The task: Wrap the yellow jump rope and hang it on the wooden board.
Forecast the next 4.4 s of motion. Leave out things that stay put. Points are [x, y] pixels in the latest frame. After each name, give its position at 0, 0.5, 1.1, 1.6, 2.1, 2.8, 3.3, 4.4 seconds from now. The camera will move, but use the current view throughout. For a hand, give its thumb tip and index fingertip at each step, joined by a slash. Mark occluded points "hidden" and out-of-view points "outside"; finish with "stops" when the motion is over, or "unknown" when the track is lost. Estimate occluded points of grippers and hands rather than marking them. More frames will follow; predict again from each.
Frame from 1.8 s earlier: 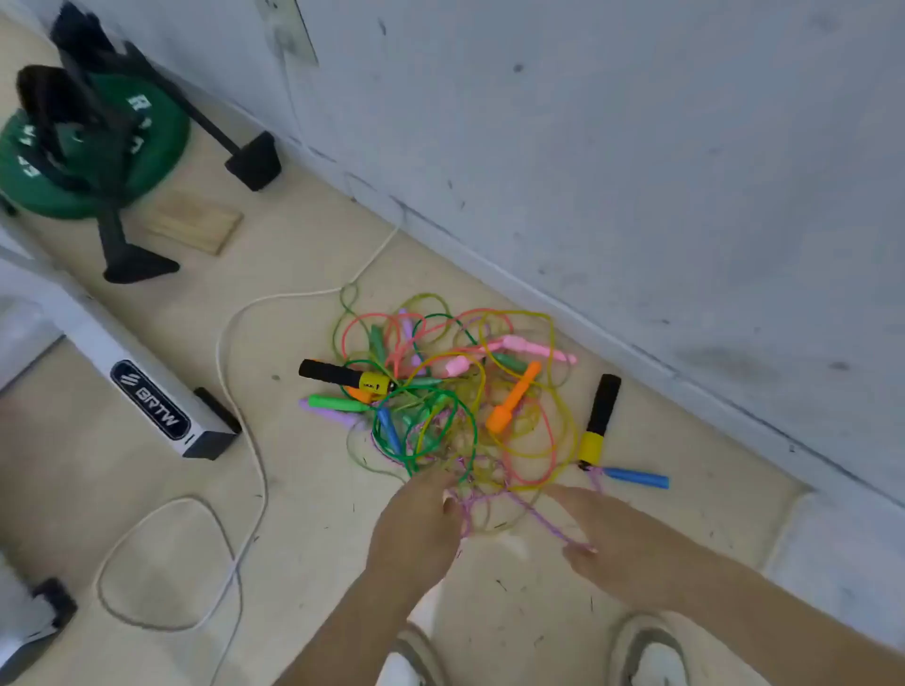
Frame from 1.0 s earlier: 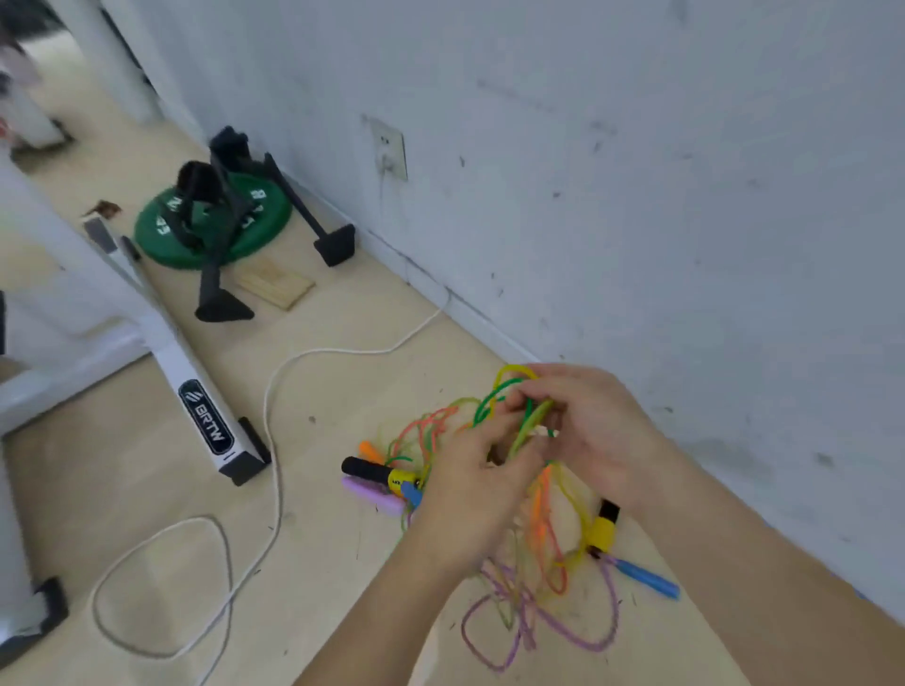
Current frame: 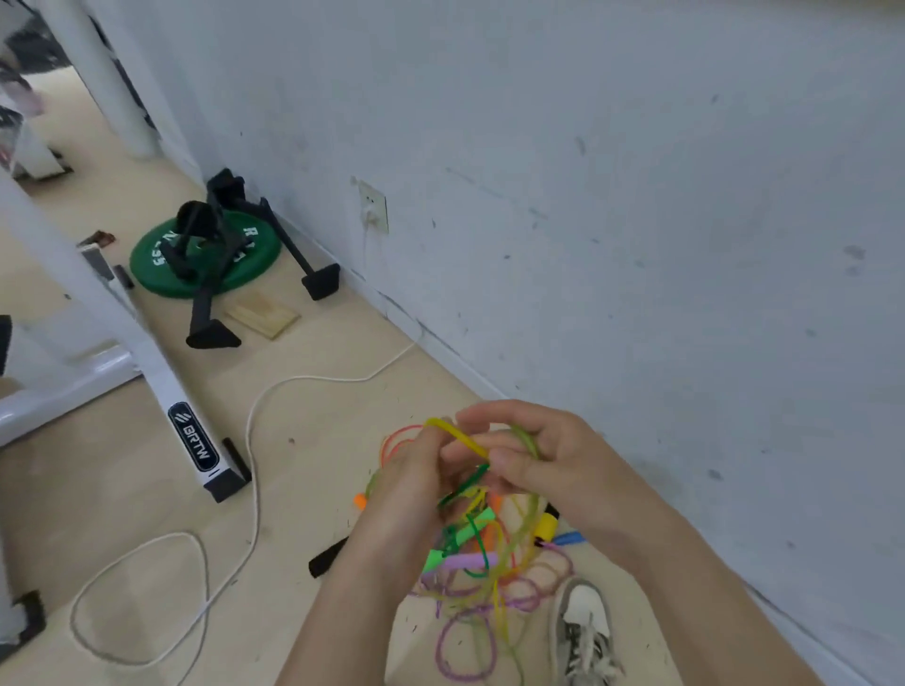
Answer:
yellow jump rope with orange handles: [474, 474] [469, 477] [402, 437] [499, 395] [422, 372] outside outside [558, 672]
tangled bunch of multicolored jump ropes: [470, 545] [468, 537] [463, 551] [463, 551] [463, 551] [463, 551] [463, 551] outside
left hand: [454, 432]/[495, 438] [445, 407]/[473, 443] [253, 378]/[296, 382] [470, 452]/[476, 475] [141, 271]/[227, 268] unknown
right hand: [493, 456]/[459, 426] [514, 468]/[509, 380] [488, 468]/[496, 499] [549, 339]/[508, 345] [468, 529]/[469, 581] outside unknown

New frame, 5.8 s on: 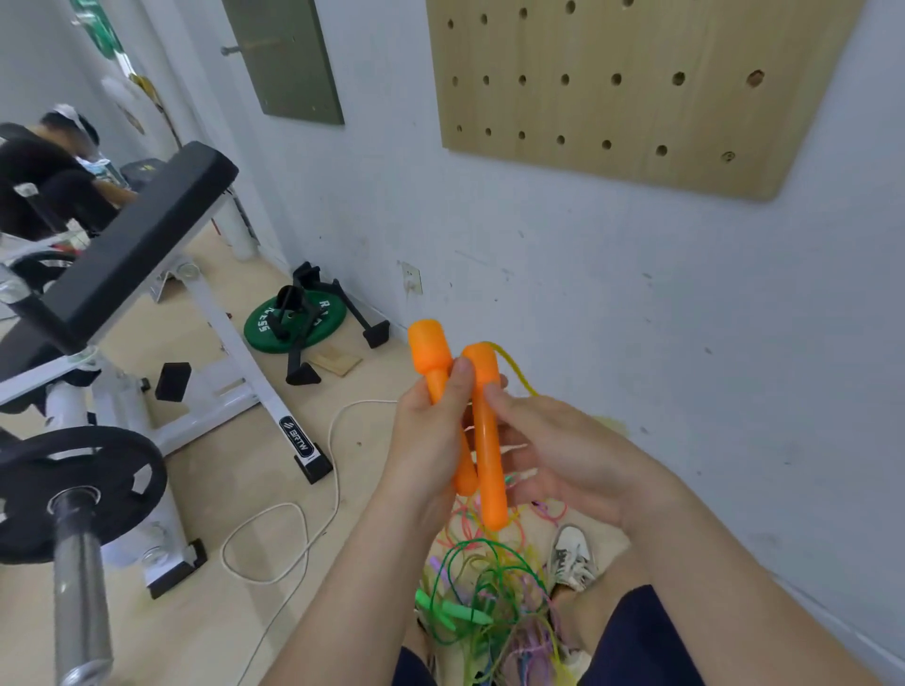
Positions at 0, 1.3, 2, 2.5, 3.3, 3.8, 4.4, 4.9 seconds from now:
yellow jump rope with orange handles: [467, 424] [527, 481] [542, 488] [539, 436] [560, 549] [597, 430] [579, 430] [566, 466]
left hand: [465, 360]/[492, 374] [517, 381]/[530, 368] [493, 327]/[548, 392] [482, 424]/[487, 445] [548, 517]/[531, 485] [503, 512]/[493, 426] [551, 431]/[565, 448] [548, 479]/[560, 450]
right hand: [480, 391]/[454, 426] [508, 513]/[462, 511] [517, 518]/[542, 570] [522, 463]/[559, 502] [635, 516]/[645, 534] [585, 464]/[630, 484] [549, 456]/[580, 477] [604, 494]/[611, 504]

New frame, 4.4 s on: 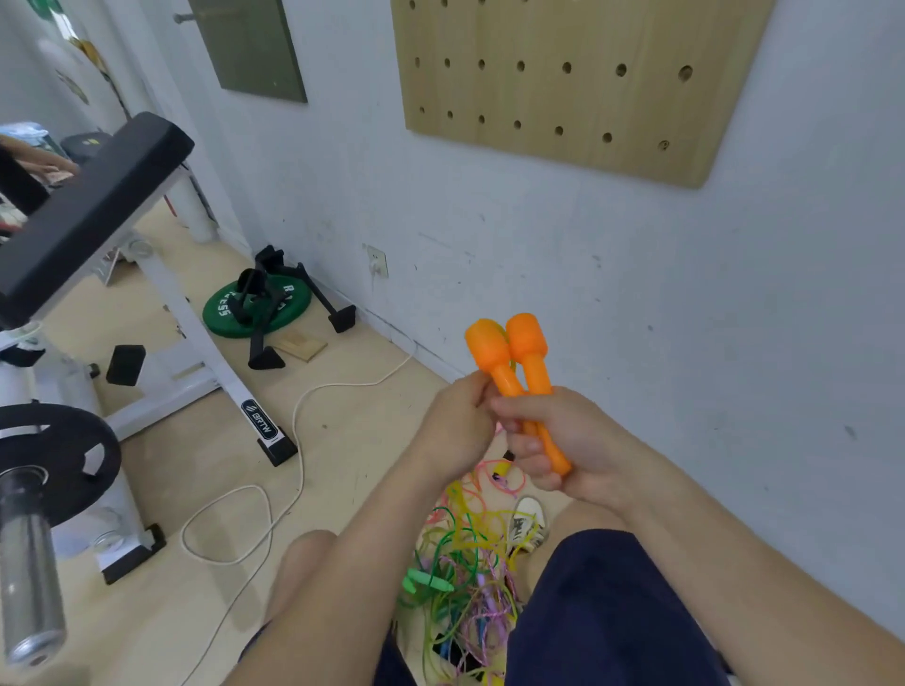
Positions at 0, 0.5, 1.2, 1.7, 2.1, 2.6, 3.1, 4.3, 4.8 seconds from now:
yellow jump rope with orange handles: [520, 385] [509, 419] [482, 459] [504, 389] [494, 409] [456, 440] [407, 387] [438, 426] [428, 420]
left hand: [497, 388]/[509, 403] [493, 430]/[504, 404] [523, 416]/[507, 458] [481, 418]/[497, 428] [435, 484]/[452, 467] [462, 418]/[466, 407] [424, 386]/[409, 379] [440, 404]/[445, 400] [434, 388]/[428, 417]
right hand: [492, 407]/[518, 423] [543, 443]/[548, 450] [490, 510]/[549, 520] [493, 430]/[509, 438] [524, 442]/[529, 449] [477, 447]/[493, 438] [410, 378]/[417, 403] [445, 399]/[454, 412] [418, 380]/[435, 420]

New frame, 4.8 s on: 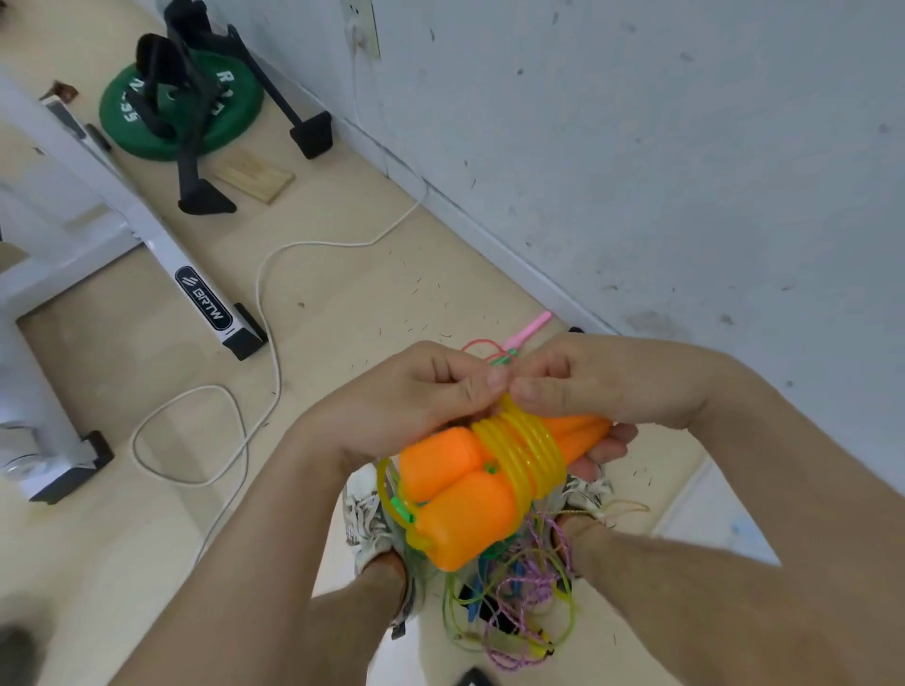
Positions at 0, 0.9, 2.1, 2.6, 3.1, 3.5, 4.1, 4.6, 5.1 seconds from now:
yellow jump rope with orange handles: [509, 467] [532, 304] [575, 366] [555, 381] [525, 360] [555, 279] [495, 407] [479, 410] [508, 310]
left hand: [526, 381]/[501, 436] [540, 361]/[550, 384] [396, 283]/[382, 286] [520, 336]/[550, 311] [487, 376]/[471, 368] [564, 344]/[557, 375] [532, 362]/[535, 331] [540, 376]/[488, 408] [506, 367]/[511, 390]
right hand: [491, 377]/[519, 447] [573, 259]/[583, 303] [572, 358]/[628, 359] [575, 322]/[558, 404] [563, 240]/[570, 353] [609, 268]/[605, 301] [493, 317]/[519, 378] [516, 261]/[555, 374] [566, 250]/[580, 307]

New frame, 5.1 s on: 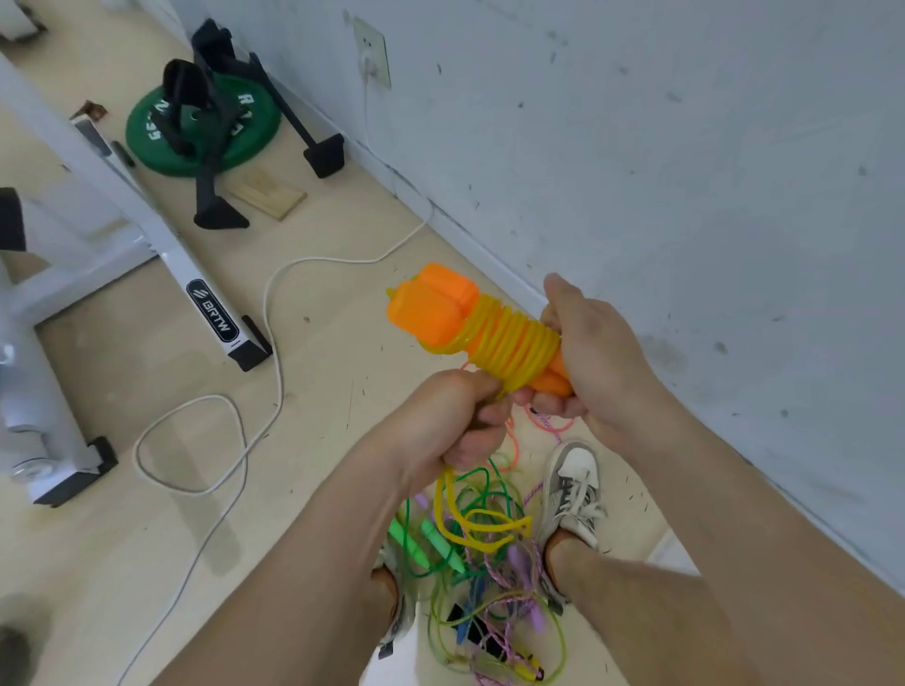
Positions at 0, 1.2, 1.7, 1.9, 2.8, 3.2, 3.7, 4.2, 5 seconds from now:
yellow jump rope with orange handles: [492, 337] [472, 373] [515, 391] [495, 441] [486, 329] [497, 363] [494, 482] [474, 490] [502, 354]
left hand: [491, 391]/[492, 415] [398, 371]/[430, 373] [528, 391]/[510, 385] [528, 425]/[512, 400] [480, 349]/[485, 378] [485, 385]/[475, 395] [505, 494]/[491, 447] [505, 446]/[468, 483] [490, 347]/[505, 353]
right hand: [549, 281]/[560, 336] [477, 318]/[486, 381] [519, 322]/[540, 374] [489, 360]/[508, 408] [497, 298]/[519, 334] [489, 325]/[551, 356] [448, 449]/[518, 437] [444, 498]/[472, 462] [496, 317]/[468, 370]

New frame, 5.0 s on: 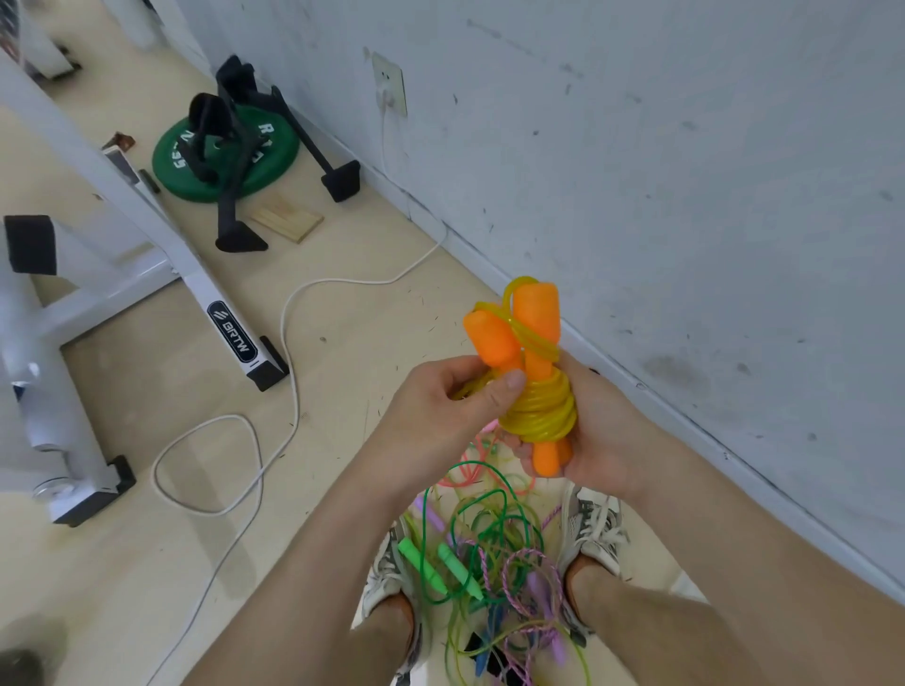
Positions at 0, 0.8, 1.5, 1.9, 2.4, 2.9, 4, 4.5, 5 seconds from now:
yellow jump rope with orange handles: [529, 379] [544, 357] [537, 367] [518, 369] [503, 372] [504, 388] [542, 451] [518, 442] [522, 410]
left hand: [518, 373]/[532, 378] [471, 373]/[472, 384] [515, 354]/[512, 320] [508, 340]/[499, 343] [501, 339]/[477, 315] [485, 349]/[468, 337] [493, 414]/[513, 412] [464, 400]/[479, 411] [521, 375]/[526, 354]
right hand: [521, 341]/[494, 394] [535, 322]/[509, 356] [519, 332]/[500, 374] [508, 336]/[493, 377] [481, 348]/[482, 387] [483, 378]/[471, 394] [484, 381]/[509, 423] [501, 414]/[466, 374] [532, 346]/[503, 326]

